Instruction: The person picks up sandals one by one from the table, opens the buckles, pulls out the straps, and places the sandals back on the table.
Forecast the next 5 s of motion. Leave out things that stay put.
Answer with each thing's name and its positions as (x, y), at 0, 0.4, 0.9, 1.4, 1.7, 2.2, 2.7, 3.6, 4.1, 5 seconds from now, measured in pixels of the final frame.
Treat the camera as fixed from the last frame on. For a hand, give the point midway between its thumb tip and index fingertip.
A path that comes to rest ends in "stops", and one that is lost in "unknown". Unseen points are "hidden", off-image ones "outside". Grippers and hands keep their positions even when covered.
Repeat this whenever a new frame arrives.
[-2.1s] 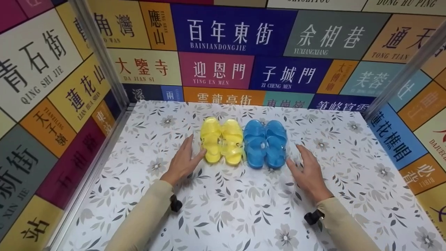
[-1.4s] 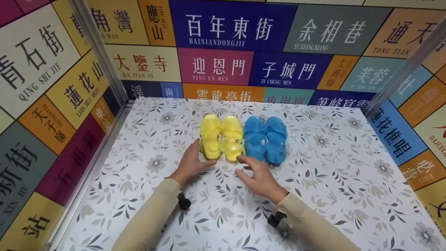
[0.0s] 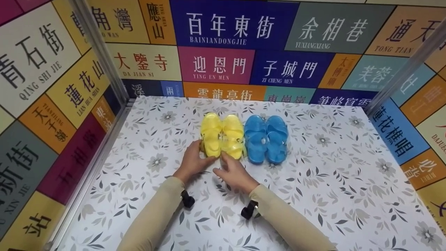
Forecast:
yellow sandal: (211, 135) (211, 135) (211, 136) (210, 137) (210, 138) (209, 141) (209, 144) (209, 152) stops
left hand: (215, 146) (214, 146) (214, 146) (213, 148) (212, 149) (211, 153) (210, 157) (209, 166) (209, 170) (208, 154)
right hand: (222, 156) (221, 154) (221, 154) (221, 157) (220, 157) (219, 162) (219, 163) (219, 170) (219, 174) (223, 152)

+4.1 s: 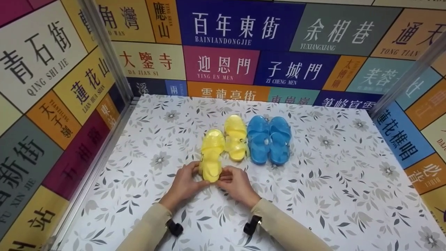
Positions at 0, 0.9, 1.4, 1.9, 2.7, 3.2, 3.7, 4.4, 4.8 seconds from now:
left hand: (211, 169) (211, 153) (214, 154) (210, 154) (208, 158) stops
right hand: (222, 173) (226, 152) (213, 150) (206, 154) (211, 157) (209, 158) stops

